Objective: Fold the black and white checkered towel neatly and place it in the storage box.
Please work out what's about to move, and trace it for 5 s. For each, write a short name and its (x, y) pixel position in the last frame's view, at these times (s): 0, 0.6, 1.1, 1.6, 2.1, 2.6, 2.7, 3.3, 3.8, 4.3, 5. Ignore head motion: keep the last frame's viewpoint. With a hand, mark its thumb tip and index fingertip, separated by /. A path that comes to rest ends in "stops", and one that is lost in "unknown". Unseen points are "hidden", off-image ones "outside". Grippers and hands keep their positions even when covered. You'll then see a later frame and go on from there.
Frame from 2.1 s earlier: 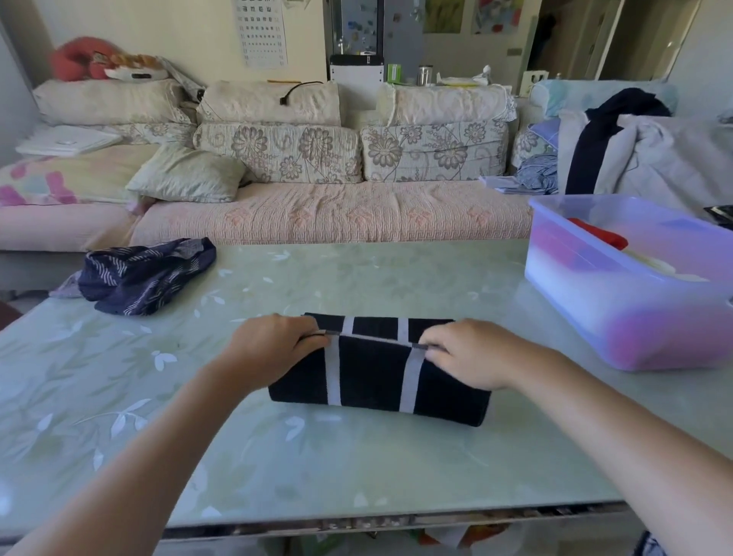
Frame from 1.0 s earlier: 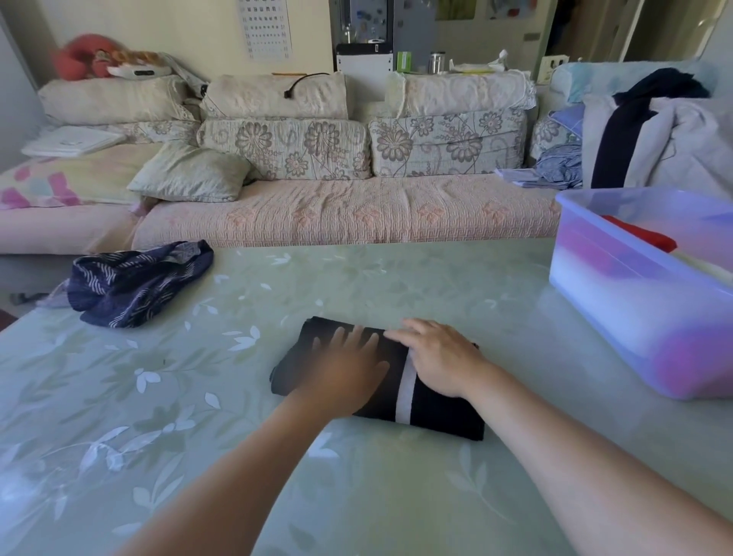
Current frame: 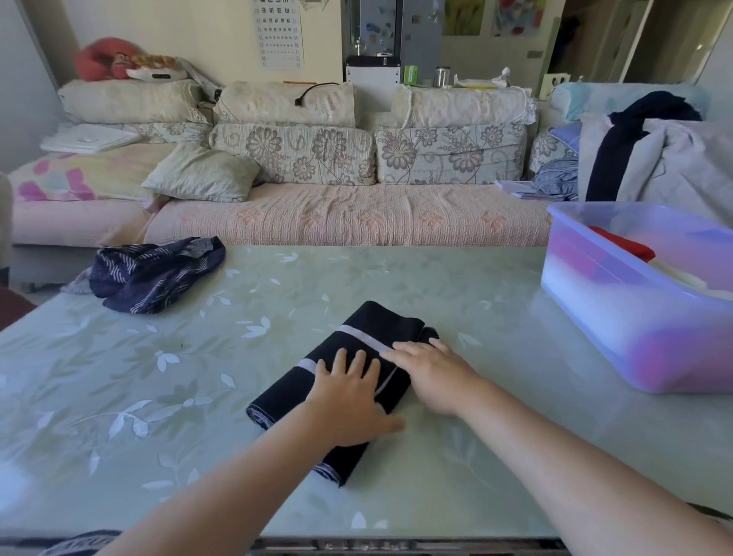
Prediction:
black and white checkered towel: (341, 384) (347, 366) (351, 379) (355, 380) (390, 389) (392, 387) (393, 387) (394, 381) (401, 367) (403, 359) (408, 353)
left hand: (402, 418)/(376, 359) (302, 389)/(329, 372) (306, 416)/(322, 413) (342, 404)/(342, 352) (384, 408)/(387, 379) (397, 458)/(404, 389) (387, 474)/(400, 402) (372, 489)/(387, 398) (369, 351)/(360, 338) (405, 395)/(399, 348) (382, 376)/(383, 338)
right hand: (419, 374)/(383, 348) (405, 368)/(371, 351) (408, 392)/(373, 363) (380, 371)/(378, 332) (400, 349)/(387, 326) (404, 401)/(396, 372) (410, 417)/(395, 398) (433, 419)/(415, 402) (434, 356)/(451, 370) (438, 339)/(448, 335) (442, 372)/(432, 348)

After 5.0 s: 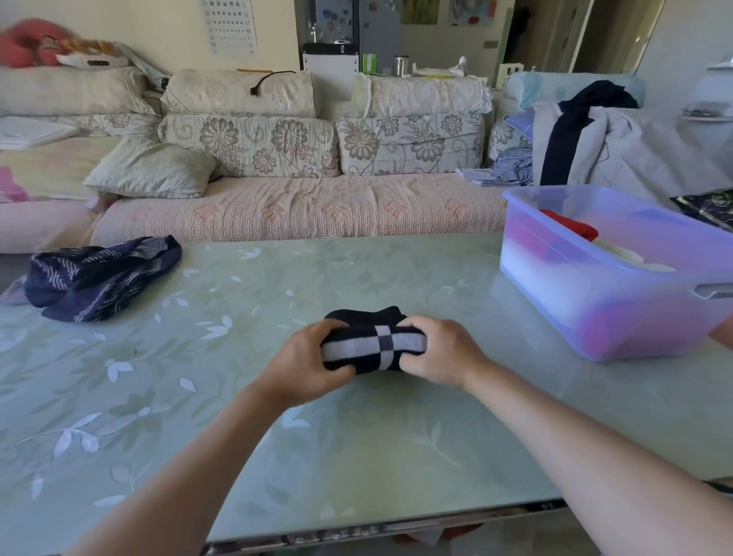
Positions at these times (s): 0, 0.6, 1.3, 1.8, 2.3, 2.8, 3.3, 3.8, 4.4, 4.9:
black and white checkered towel: (372, 342) (375, 334) (374, 341) (482, 346) (488, 354) (482, 354) (477, 349) (444, 364) (450, 372) (505, 293)
left hand: (348, 367)/(347, 329) (342, 307)/(359, 290) (359, 314)/(359, 300) (494, 314)/(482, 297) (491, 307)/(459, 290) (519, 313)/(478, 316) (483, 329)/(500, 289) (458, 389)/(457, 337) (462, 399)/(464, 340) (538, 291)/(535, 245)
right hand: (406, 358)/(395, 335) (392, 311)/(394, 294) (382, 360)/(385, 303) (497, 369)/(509, 315) (524, 338)/(522, 325) (526, 356)/(517, 304) (503, 357)/(493, 317) (467, 403)/(463, 310) (463, 407)/(454, 340) (537, 304)/(531, 253)

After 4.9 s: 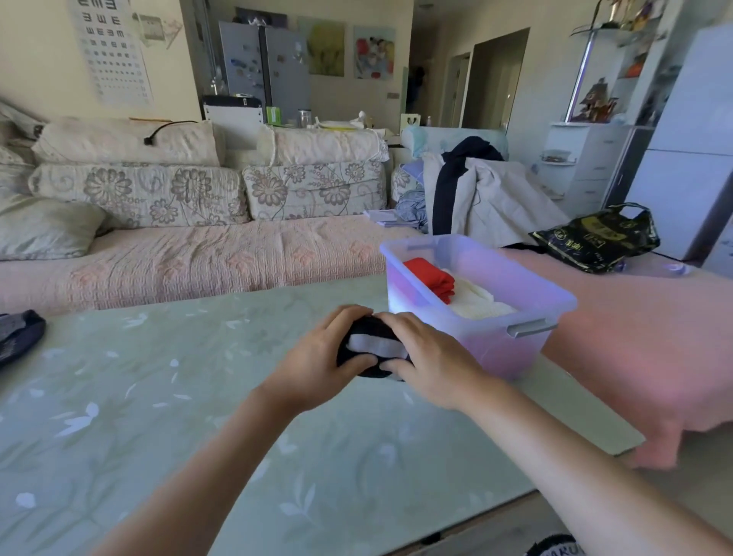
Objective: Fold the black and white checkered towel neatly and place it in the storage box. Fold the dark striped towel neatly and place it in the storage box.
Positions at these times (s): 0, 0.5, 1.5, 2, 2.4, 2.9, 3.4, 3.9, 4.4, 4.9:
black and white checkered towel: (372, 345) (472, 247) (458, 285) (455, 278) (453, 278) (450, 261) stops
dark striped towel: (19, 335) (19, 335) (19, 335) (19, 335) (19, 335) (19, 335) (19, 335) outside outside (101, 413)
left hand: (374, 354)/(371, 312) (427, 224)/(431, 205) (441, 286)/(438, 272) (441, 284)/(428, 269) (441, 287)/(433, 274) (398, 243)/(400, 241) (116, 321)/(109, 312) outside outside (77, 433)/(86, 392)
right hand: (381, 362)/(374, 316) (476, 222)/(485, 209) (451, 262)/(448, 262) (469, 302)/(449, 261) (458, 290)/(446, 263) (414, 242)/(404, 246) (150, 318)/(142, 327) outside outside (179, 418)/(153, 407)

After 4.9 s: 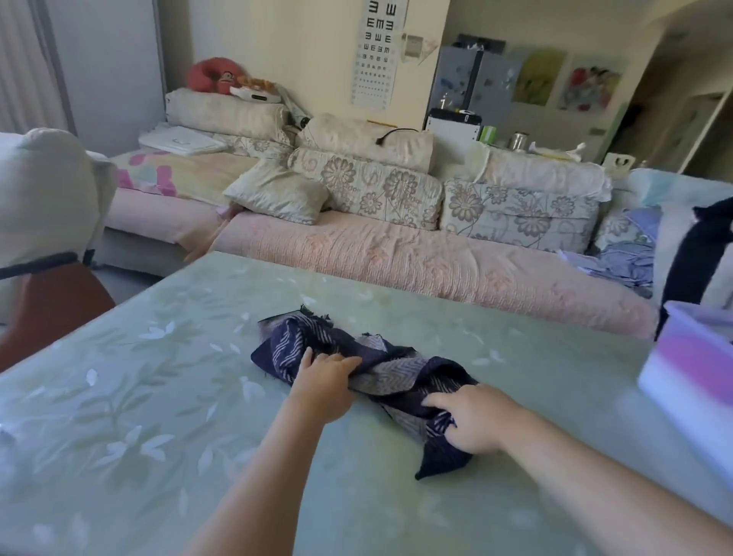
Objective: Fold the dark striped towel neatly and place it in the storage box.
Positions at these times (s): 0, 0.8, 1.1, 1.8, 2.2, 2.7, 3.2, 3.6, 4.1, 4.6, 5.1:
dark striped towel: (372, 378) (479, 430) (471, 436) (478, 488) (509, 488) (499, 502) (476, 475) (490, 478) (504, 466) (565, 477) (592, 463)
left hand: (353, 388)/(360, 352) (428, 401)/(417, 412) (343, 350)/(350, 320) (392, 428)/(399, 408) (413, 428)/(443, 423) (430, 458)/(396, 469) (351, 409)/(366, 376) (453, 438)/(454, 427) (450, 422)/(461, 388) (509, 448)/(509, 451) (479, 428)/(511, 457)
right hand: (449, 419)/(416, 394) (489, 416)/(479, 416) (488, 432)/(468, 436) (499, 458)/(495, 422) (497, 411)/(487, 398) (439, 411)/(432, 373) (541, 363)/(527, 380) (488, 407)/(469, 379) (560, 426)/(556, 409) (609, 536)/(583, 467) (617, 481)/(631, 449)

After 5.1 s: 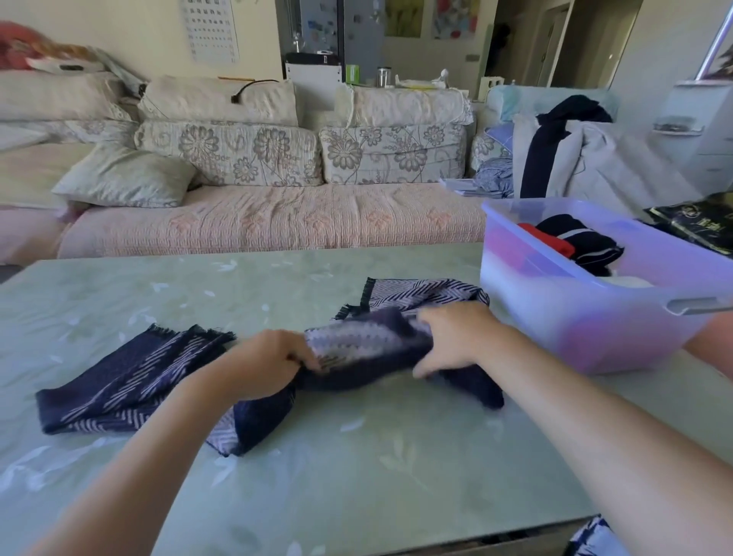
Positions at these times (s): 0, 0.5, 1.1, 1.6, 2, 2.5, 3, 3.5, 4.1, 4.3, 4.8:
dark striped towel: (349, 355) (343, 389) (356, 374) (365, 372) (350, 370) (370, 368) (376, 382) (356, 373) (354, 364) (345, 371) (334, 372)
left hand: (290, 358)/(320, 373) (329, 354)/(355, 351) (368, 341)/(388, 325) (379, 314)/(386, 315) (379, 350)/(373, 330) (391, 349)/(372, 331) (395, 354)/(392, 335) (283, 356)/(290, 345) (99, 334)/(133, 320) (54, 371)/(66, 346) (132, 387)/(174, 374)
right hand: (416, 363)/(430, 333) (402, 387)/(401, 360) (514, 287)/(514, 278) (422, 331)/(417, 319) (442, 313)/(439, 279) (444, 385)/(443, 330) (404, 359)/(402, 328) (371, 337)/(367, 320) (264, 364)/(245, 360) (211, 412)/(226, 385) (243, 382)/(266, 389)

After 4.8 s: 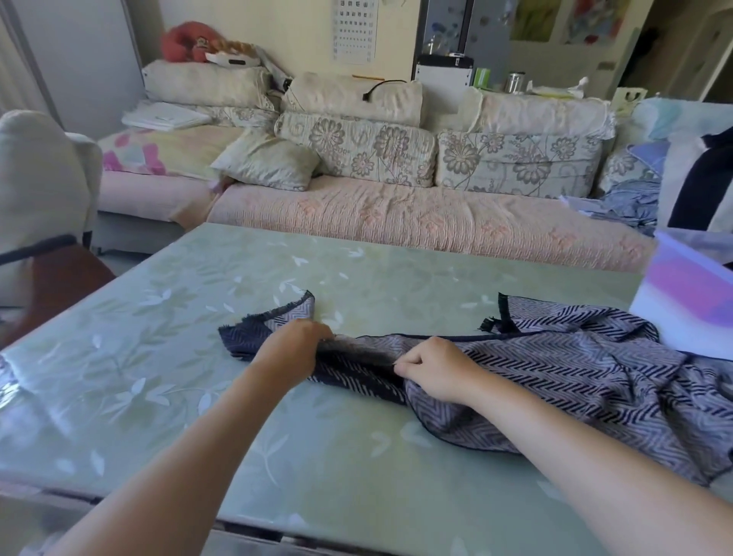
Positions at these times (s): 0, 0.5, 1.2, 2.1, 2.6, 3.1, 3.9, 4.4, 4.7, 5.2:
dark striped towel: (487, 378) (461, 402) (414, 379) (432, 383) (402, 378) (334, 376) (401, 376) (501, 388) (500, 388) (481, 386)
left hand: (300, 346)/(330, 343) (294, 365)/(307, 376) (293, 338)/(287, 314) (355, 374)/(343, 339) (213, 347)/(227, 340) (197, 336)/(181, 344) (295, 258)/(300, 279) (468, 390)/(469, 396) (362, 331)/(380, 330) (329, 321)/(348, 293)
right hand: (396, 366)/(414, 378) (374, 367)/(358, 376) (326, 347)/(328, 320) (389, 377)/(386, 344) (274, 323)/(264, 321) (257, 299)/(234, 285) (364, 261)/(363, 260) (440, 364)/(442, 352) (454, 379)/(453, 368) (414, 322)/(416, 330)

